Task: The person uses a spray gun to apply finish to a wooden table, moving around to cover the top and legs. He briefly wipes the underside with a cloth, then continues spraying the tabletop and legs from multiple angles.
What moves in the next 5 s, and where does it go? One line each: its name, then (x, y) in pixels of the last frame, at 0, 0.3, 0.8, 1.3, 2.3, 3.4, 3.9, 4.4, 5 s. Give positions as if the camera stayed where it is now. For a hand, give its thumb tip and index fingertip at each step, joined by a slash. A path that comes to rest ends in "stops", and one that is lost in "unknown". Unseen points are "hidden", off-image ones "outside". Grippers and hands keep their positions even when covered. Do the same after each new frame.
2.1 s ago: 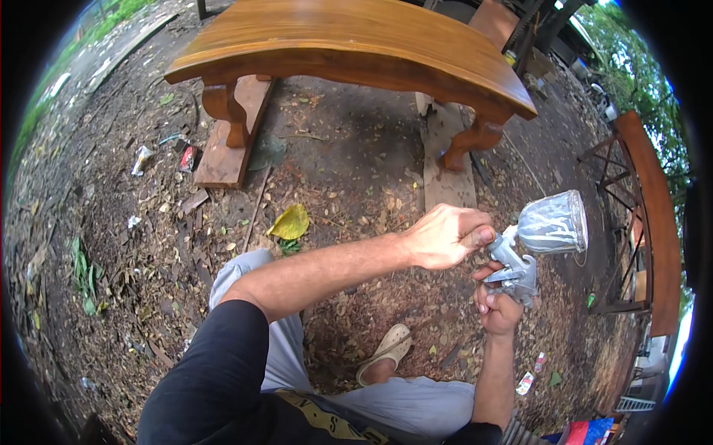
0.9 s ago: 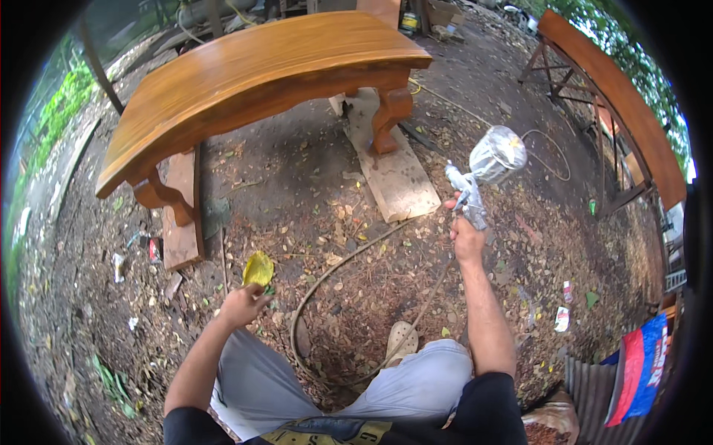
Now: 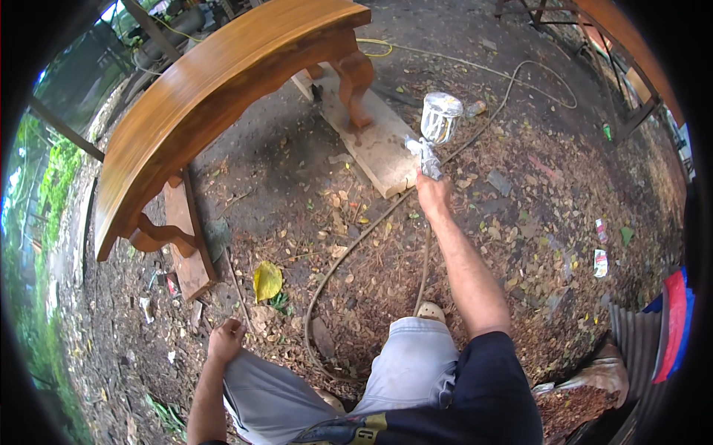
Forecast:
silver spray gun with paint cup: (433, 136) (427, 149) (401, 148) (193, 207) (218, 239) (220, 228) (345, 176) (418, 125) hidden
long tan air hose: (336, 265) (333, 265) (301, 303) (271, 325) (297, 317) (265, 322) (295, 281) (288, 268) (396, 100)
left hand: (243, 328)/(239, 327) (242, 329)/(238, 328) (249, 326)/(243, 324) (237, 351)/(230, 343) (229, 368)/(224, 364) (239, 345)/(233, 338) (251, 347)/(248, 343) (271, 343)/(265, 333) (313, 395)/(305, 379)
right hand: (419, 174)/(419, 175) (416, 186)/(420, 182) (399, 194)/(394, 181) (223, 246)/(208, 244) (242, 265)/(237, 255) (247, 274)/(231, 259) (349, 239)/(343, 199) (387, 205)/(395, 155) unknown

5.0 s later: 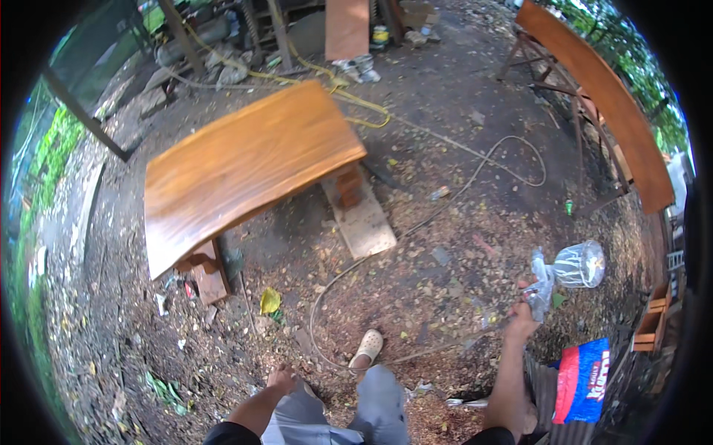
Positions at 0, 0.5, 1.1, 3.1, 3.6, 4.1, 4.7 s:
silver spray gun with paint cup: (559, 276) (664, 255) (628, 178) outside outside outside outside
long tan air hose: (354, 266) (502, 173) (509, 130) outside outside outside hidden
left hand: (300, 374)/(295, 365) (303, 314)/(294, 310) (376, 196)/(365, 200) unknown
right hand: (519, 302)/(535, 279) (639, 282)/(644, 263) (615, 205)/(614, 190) outside outside outside outside

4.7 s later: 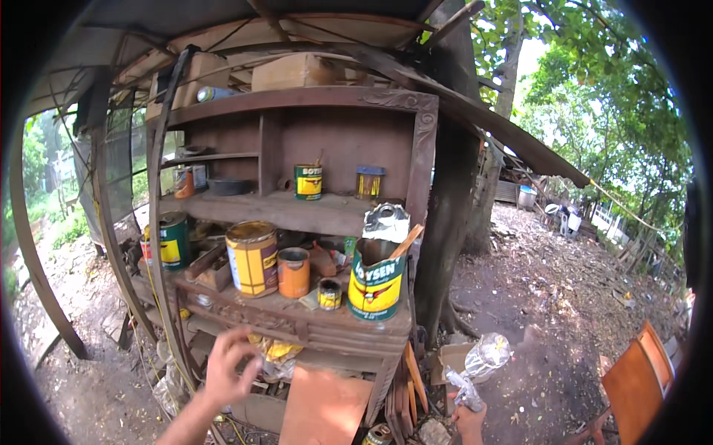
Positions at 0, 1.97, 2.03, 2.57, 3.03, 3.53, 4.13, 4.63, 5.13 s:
silver spray gun with paint cup: (477, 369) (453, 376) (441, 377) (309, 433) outside hidden hidden hidden hidden
dark brown cloth: (322, 261) (228, 253) (205, 302) hidden hidden hidden hidden hidden hidden
left hand: (259, 364)/(255, 352) (225, 257)/(213, 240) (199, 317)/(185, 301) unknown
right hand: (460, 407)/(455, 398) (424, 390)/(421, 386) (417, 396)/(413, 392) outside outside unknown

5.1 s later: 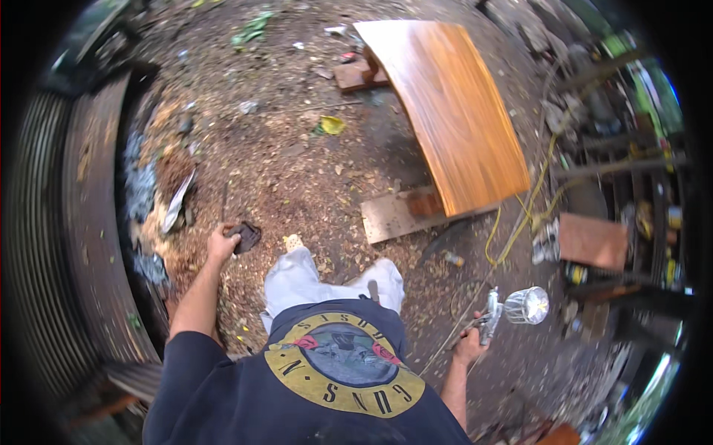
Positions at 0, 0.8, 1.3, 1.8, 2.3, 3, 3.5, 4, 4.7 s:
silver spray gun with paint cup: (508, 310) (393, 364) (331, 328) (353, 287) (336, 273) (334, 269) (342, 265) (342, 261) (337, 260)
long tan air hose: (455, 332) (457, 330) (400, 268) (360, 233) (357, 229) (358, 226) stops
dark brown cloth: (245, 236) (328, 134) (356, 137) (406, 174) (433, 187) (437, 201) stops
left hand: (238, 238)/(231, 229) (323, 125)/(333, 119) (357, 131)/(366, 128) (411, 167)/(413, 164) (439, 181)/(442, 183) (443, 197)/(449, 194) stops
right hand: (471, 328)/(478, 314) (359, 333)/(376, 336) (321, 288)/(331, 295) (349, 265)/(357, 284) (330, 255)/(340, 275) (329, 249)/(337, 272) (334, 246)/(342, 269) (334, 243)/(342, 266) (329, 241)/(338, 264)

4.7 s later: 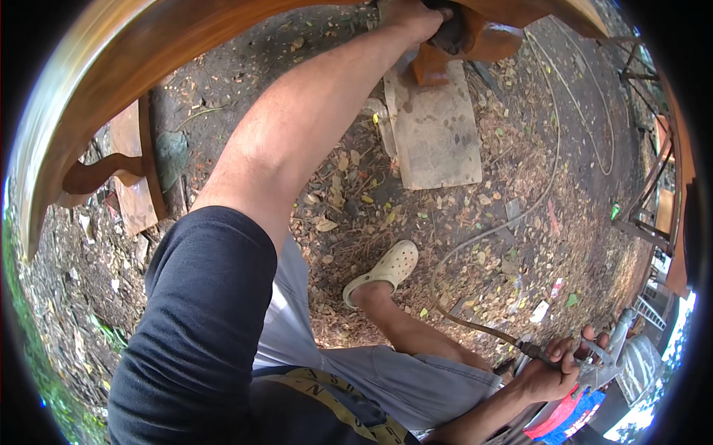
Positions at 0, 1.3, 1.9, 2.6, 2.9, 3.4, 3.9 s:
silver spray gun with paint cup: (622, 360) (617, 367) (509, 222) (471, 170) (437, 165) (401, 164) (574, 220)
long tan air hose: (492, 230) (495, 236) (561, 108) (450, 268) (459, 260) (468, 252) (613, 108)
dark brown cloth: (449, 30) (453, 34) (285, 150) (238, 143) (233, 147) (232, 145) (237, 212)
left hand: (448, 5)/outside (451, 36)/(428, 31) (290, 145)/(285, 126) (235, 135)/(223, 120) (230, 138)/(218, 123) (229, 138)/(216, 125) (236, 211)/(228, 193)
right hand: (573, 354)/(602, 333) (567, 360)/(599, 337) (414, 242)/(458, 210) (381, 199)/(402, 175) (370, 191)/(383, 180) (356, 196)/(367, 181) (481, 246)/(510, 213)

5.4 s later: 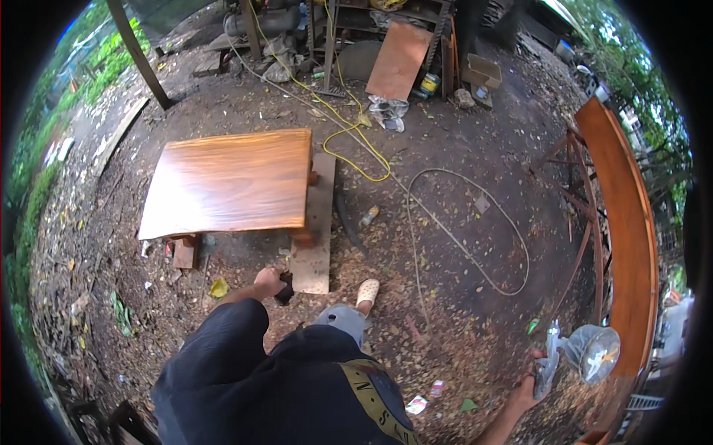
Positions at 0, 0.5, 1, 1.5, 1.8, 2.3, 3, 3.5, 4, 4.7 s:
silver spray gun with paint cup: (568, 356) (583, 247) (552, 147) (522, 79) (509, 57) (482, 33) (475, 37) (452, 10) outside outside
long tan air hose: (413, 239) (445, 158) (480, 117) (481, 92) (492, 80) (485, 50) (471, 38) (461, 30) (416, 18) (348, 23)
dark brown cloth: (284, 288) (360, 202) (378, 144) (395, 74) (408, 29) outside hidden hidden hidden hidden
left hand: (285, 285)/(283, 275) (360, 201)/(352, 192) (380, 143)/(369, 137) (394, 71)/(386, 69) (407, 26)/(400, 25) outside outside (392, 74)/(389, 77) (398, 108)/(395, 118) (354, 35)/(345, 38)
right hand: (530, 373)/(541, 356) (562, 267)/(565, 254) (546, 166)/(544, 156) (518, 94)/(515, 86) (504, 68)/(502, 62) (483, 41)/(479, 38) (474, 42)/(473, 41) (457, 20)/(450, 17) outside (355, 6)/(347, 4)

